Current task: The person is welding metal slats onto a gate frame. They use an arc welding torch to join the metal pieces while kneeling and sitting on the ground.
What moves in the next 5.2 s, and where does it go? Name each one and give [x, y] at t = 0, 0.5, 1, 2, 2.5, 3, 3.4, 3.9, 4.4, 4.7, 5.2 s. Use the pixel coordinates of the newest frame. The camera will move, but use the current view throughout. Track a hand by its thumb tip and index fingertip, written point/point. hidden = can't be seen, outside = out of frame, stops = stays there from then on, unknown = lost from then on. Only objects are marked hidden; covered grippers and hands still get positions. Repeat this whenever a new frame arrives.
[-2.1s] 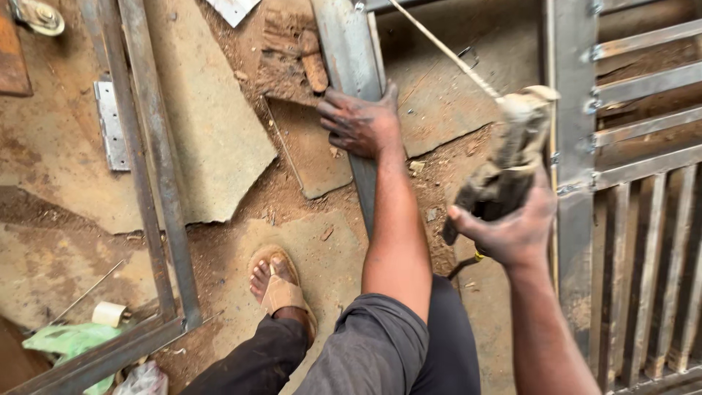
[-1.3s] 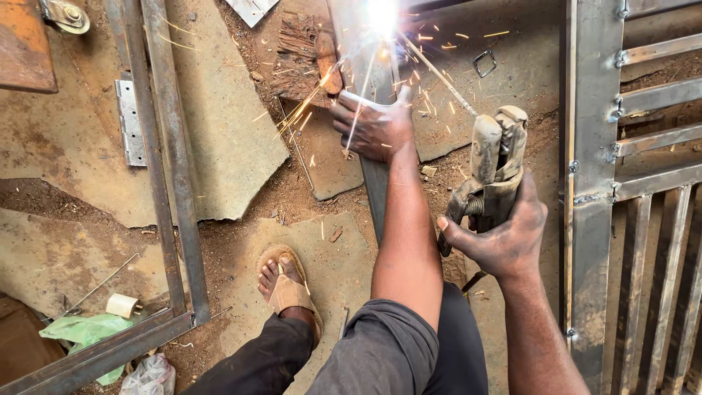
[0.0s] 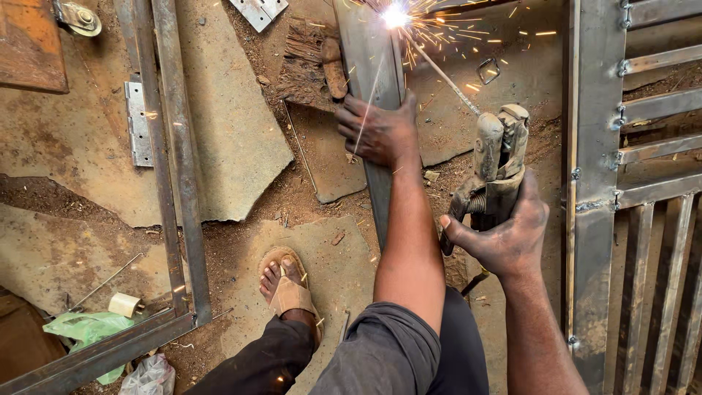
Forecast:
welding electrode holder with rod: [495, 173] [497, 181] [521, 234] outside outside [499, 327] [471, 268] [466, 260] stops
left hand: [414, 97]/[343, 102] [416, 98]/[345, 101] [420, 150]/[342, 128] [437, 270]/[370, 248] [433, 269]/[370, 249] [433, 268]/[368, 247] [423, 267]/[371, 250] [423, 265]/[373, 248] [424, 266]/[373, 249] [424, 267]/[373, 250] [418, 262]/[373, 249]
right hand: [445, 214]/[492, 173] [447, 220]/[491, 177] [460, 262]/[514, 223] outside outside [465, 367]/[511, 328] [435, 306]/[478, 276] [426, 292]/[469, 269] stops

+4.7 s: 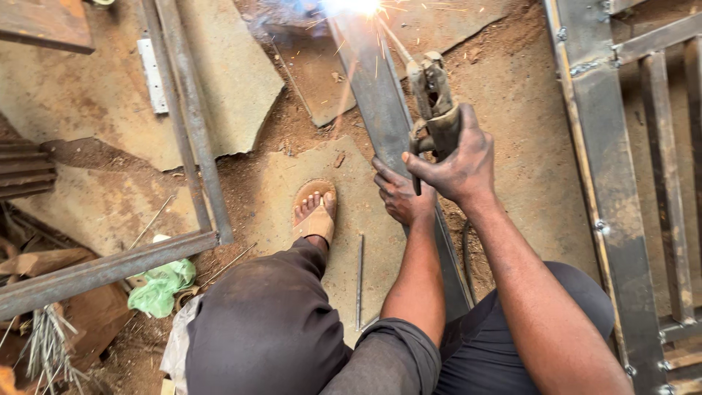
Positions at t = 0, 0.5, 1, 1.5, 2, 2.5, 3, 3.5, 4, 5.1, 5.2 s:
welding electrode holder with rod: [435, 110] [435, 108] [438, 107] [436, 106] [443, 104] [500, 219] [475, 213] [472, 209] stops
left hand: [423, 169]/[370, 159] [416, 165]/[370, 159] [425, 170]/[370, 160] [422, 167]/[370, 160] [434, 171]/[370, 160] stops
right hand: [405, 153]/[440, 121] [406, 154]/[442, 119] [408, 154]/[443, 124] [405, 155]/[441, 123] [409, 153]/[443, 114] [453, 252]/[495, 216] [438, 249]/[479, 214] [436, 246]/[475, 213] stops

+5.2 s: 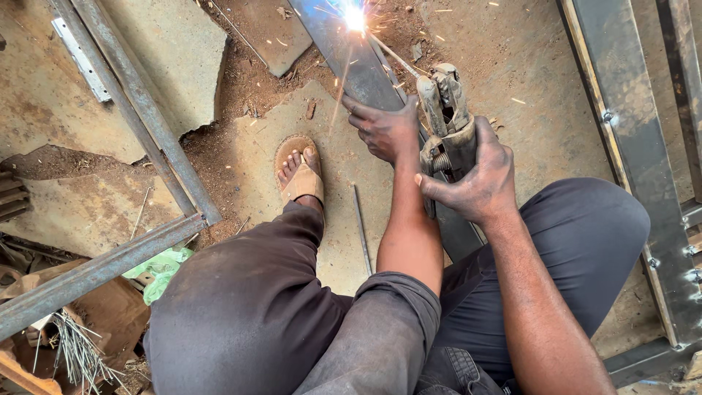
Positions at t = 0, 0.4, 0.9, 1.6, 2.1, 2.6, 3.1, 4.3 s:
welding electrode holder with rod: [449, 126] [448, 125] [448, 127] [631, 246] [514, 363] [475, 394] outside [499, 392]
left hand: [413, 99]/[336, 100] [414, 97]/[336, 98] [414, 99]/[337, 100] [415, 101]/[341, 100] [444, 120]/[435, 93] [482, 242]/[486, 235] [464, 275]/[496, 248] [450, 271]/[488, 243]
right hand: [418, 177]/[455, 130] [418, 175]/[457, 130] [418, 178]/[452, 129] [519, 198]/[552, 184] [483, 326]/[502, 336] [389, 337]/[397, 351] outside [486, 371]/outside

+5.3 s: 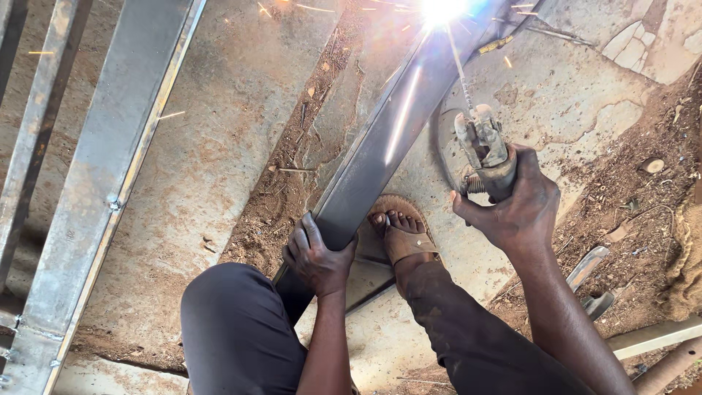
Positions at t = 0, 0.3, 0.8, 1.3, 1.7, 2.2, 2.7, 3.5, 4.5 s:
welding electrode holder with rod: [486, 157] [487, 155] [489, 152] [491, 149] [483, 213] [470, 208] stops
right hand: [455, 194]/[503, 152] [456, 194]/[503, 151] [456, 194]/[503, 150] [459, 193]/[507, 154] [453, 249]/[499, 203] [443, 246]/[482, 204] stops

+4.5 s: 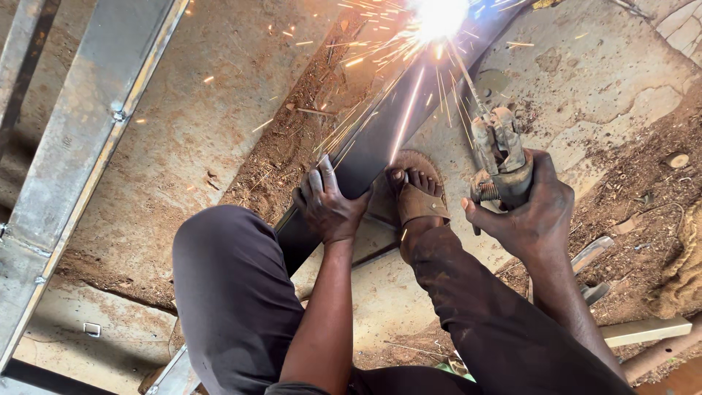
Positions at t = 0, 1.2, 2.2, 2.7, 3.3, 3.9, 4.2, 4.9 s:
welding electrode holder with rod: [502, 160] [529, 173] [524, 218] [500, 214] [495, 212] [499, 207] [495, 208] [489, 206]
left hand: [376, 183]/[320, 154] [370, 185]/[322, 153] [323, 181]/[305, 190] [321, 181]/[307, 191] [323, 180]/[304, 188] [325, 180]/[303, 191] [323, 180]/[305, 191] [325, 179]/[301, 187]
right hand: [466, 201]/[516, 157] [487, 220]/[534, 165] [499, 258]/[524, 198] [474, 256]/[504, 190] [474, 255]/[499, 189] [479, 254]/[506, 185] [477, 252]/[503, 185] [470, 253]/[497, 185]

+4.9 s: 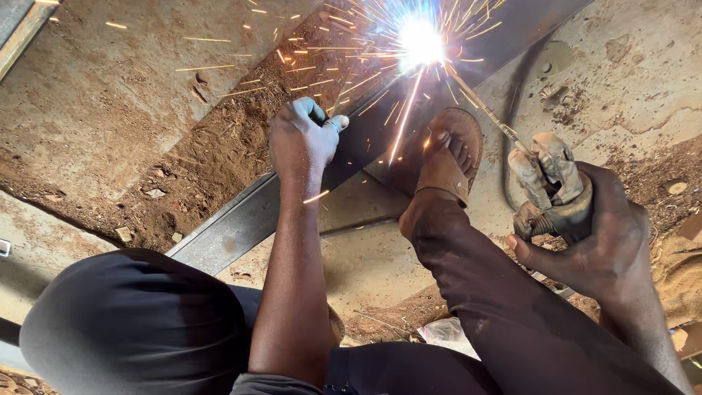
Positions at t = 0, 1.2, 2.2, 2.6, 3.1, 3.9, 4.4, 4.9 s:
welding electrode holder with rod: [553, 190] [542, 188] [533, 126] [418, 41] [335, 95] [421, 147] [453, 143] [444, 146]
left hand: [348, 120]/[317, 122] [349, 120]/[322, 127] [358, 156]/[301, 133] [329, 176]/[286, 149] [315, 170]/[283, 145] [252, 180]/[234, 183] [260, 198]/[227, 196] [275, 226]/[218, 191]
right hand: [512, 238]/[570, 167] [509, 235]/[561, 165] [483, 195]/[535, 112] [416, 126]/[403, 46] [354, 165]/[319, 86] [438, 210]/[401, 125] [470, 199]/[432, 109] [464, 200]/[425, 107]

